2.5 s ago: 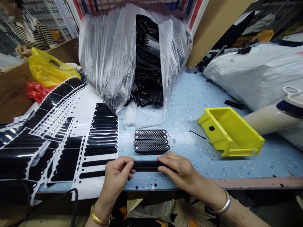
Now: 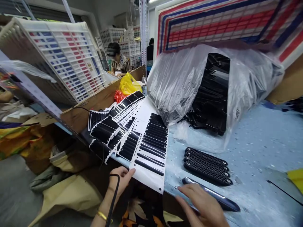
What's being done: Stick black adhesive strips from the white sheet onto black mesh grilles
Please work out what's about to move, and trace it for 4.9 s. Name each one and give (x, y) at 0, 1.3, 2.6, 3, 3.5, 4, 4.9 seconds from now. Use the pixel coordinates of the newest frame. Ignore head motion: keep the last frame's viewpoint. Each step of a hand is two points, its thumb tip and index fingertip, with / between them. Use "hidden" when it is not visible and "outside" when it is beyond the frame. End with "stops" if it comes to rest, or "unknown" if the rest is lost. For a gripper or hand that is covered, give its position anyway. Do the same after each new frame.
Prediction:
black adhesive strip: (149, 168) (159, 179) (209, 193) (220, 188) (227, 180) (210, 179) (203, 177)
black adhesive strip: (151, 160) (149, 169) (146, 166) stops
black adhesive strip: (152, 154) (154, 162) (149, 159) stops
white backing sheet with black strips: (152, 149) (155, 157) (151, 152) stops
left hand: (133, 168)/(128, 177) (140, 172)/(141, 174) (190, 178)/(184, 190) (200, 171)/(192, 177) (193, 170)/(186, 170) (186, 171)/(188, 169) (189, 172)/(190, 169)

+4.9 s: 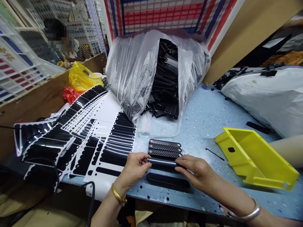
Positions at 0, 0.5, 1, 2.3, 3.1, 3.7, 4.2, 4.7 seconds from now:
left hand: (151, 164)/(153, 159) (151, 163)/(152, 159) (153, 156)/(151, 160) (156, 159)/(152, 162) (155, 159)/(151, 163) (155, 159)/(151, 163) stops
right hand: (177, 166)/(174, 169) (177, 166)/(175, 170) (176, 166)/(175, 170) (179, 168)/(172, 164) (181, 170)/(173, 163) (190, 169)/(185, 162) (181, 163)/(187, 174) (172, 161)/(181, 167)

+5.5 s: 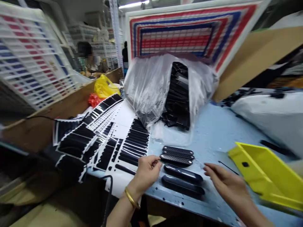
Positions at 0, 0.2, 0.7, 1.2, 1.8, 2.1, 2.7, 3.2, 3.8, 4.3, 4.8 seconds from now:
black adhesive strip: (127, 170) (127, 170) (131, 189) (134, 189) (173, 152) (187, 174) (185, 174) (198, 166) (187, 167) (184, 166) (178, 163)
black adhesive strip: (131, 161) (131, 161) (133, 178) (134, 178) (127, 176) stops
white backing sheet with black strips: (133, 154) (133, 154) (135, 169) (136, 170) (130, 164) (127, 164) stops
left hand: (159, 163)/(161, 161) (120, 169)/(116, 179) (116, 208)/(117, 207) (124, 194)/(127, 192) (110, 184)/(108, 178) (128, 177)/(123, 169) (174, 162)/(166, 166) (167, 157)/(164, 157) (159, 162)/(157, 160) (164, 163)/(165, 158) (164, 162)/(166, 159)
right hand: (201, 165)/(199, 165) (188, 177)/(185, 175) (133, 194)/(132, 188) (128, 192)/(129, 198) (179, 145)/(178, 141) (200, 176)/(193, 173) (209, 181)/(205, 174) (211, 173)/(210, 177) (198, 175)/(195, 174) (200, 171)/(196, 169) (193, 166)/(189, 166)

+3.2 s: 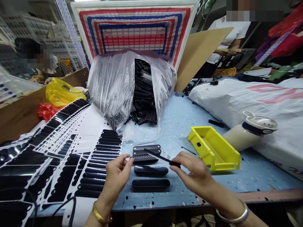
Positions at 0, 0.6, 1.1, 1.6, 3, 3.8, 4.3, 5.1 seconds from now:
black mesh grille: (144, 159) (144, 160) (148, 162) stops
black adhesive strip: (163, 159) (158, 161) (155, 160) (149, 159) stops
left hand: (134, 159)/(133, 159) (130, 165)/(130, 163) (136, 164)/(137, 158) (135, 163)/(138, 159) (136, 162)/(138, 159) (135, 161)/(137, 159) (138, 158)/(136, 161) (138, 158)/(137, 163)
right hand: (172, 164)/(172, 167) (165, 167)/(163, 167) (167, 162)/(165, 160) (161, 159)/(159, 159) (160, 160)/(160, 163) (160, 161)/(160, 163) (161, 162)/(160, 163) (160, 163)/(157, 161)

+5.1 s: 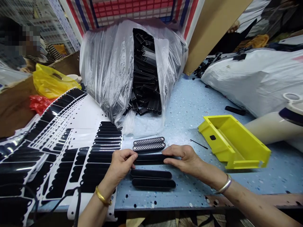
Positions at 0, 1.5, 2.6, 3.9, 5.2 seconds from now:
black mesh grille: (151, 159) (154, 164) (161, 158) (157, 160) (149, 162)
black adhesive strip: (151, 156) (154, 159) (160, 156) (157, 157) (149, 157)
left hand: (138, 154)/(138, 159) (141, 160)/(145, 158) (154, 161)/(163, 146) (152, 162)/(160, 146) (134, 154)/(130, 141)
right hand: (164, 159)/(160, 157) (176, 156)/(175, 151) (167, 144)/(172, 156) (164, 147)/(171, 158) (161, 157)/(166, 167)

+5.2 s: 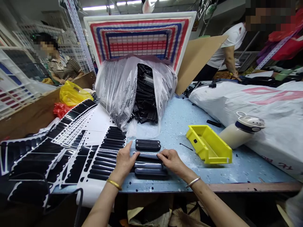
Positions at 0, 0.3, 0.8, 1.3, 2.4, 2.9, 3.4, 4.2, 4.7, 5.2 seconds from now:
black adhesive strip: (102, 177) (102, 177) (102, 177) (106, 177) (112, 179) (150, 135) (149, 161) (152, 155) (169, 142) (154, 145)
white backing sheet with black strips: (106, 165) (106, 165) (108, 165) (112, 168) (118, 165) (111, 158) (110, 155) stops
left hand: (137, 151)/(133, 142) (133, 158)/(138, 155) (88, 177)/(87, 184) (89, 196)/(85, 199) (105, 194)/(111, 191) (85, 171)/(91, 163) (139, 158)/(134, 166) (142, 151)/(139, 157) (135, 145)/(135, 148) (138, 149)/(140, 147)
right hand: (157, 154)/(161, 162) (160, 157)/(163, 165) (162, 160)/(161, 162) (110, 180)/(109, 182) (110, 177)/(111, 177) (158, 137)/(158, 132) unknown

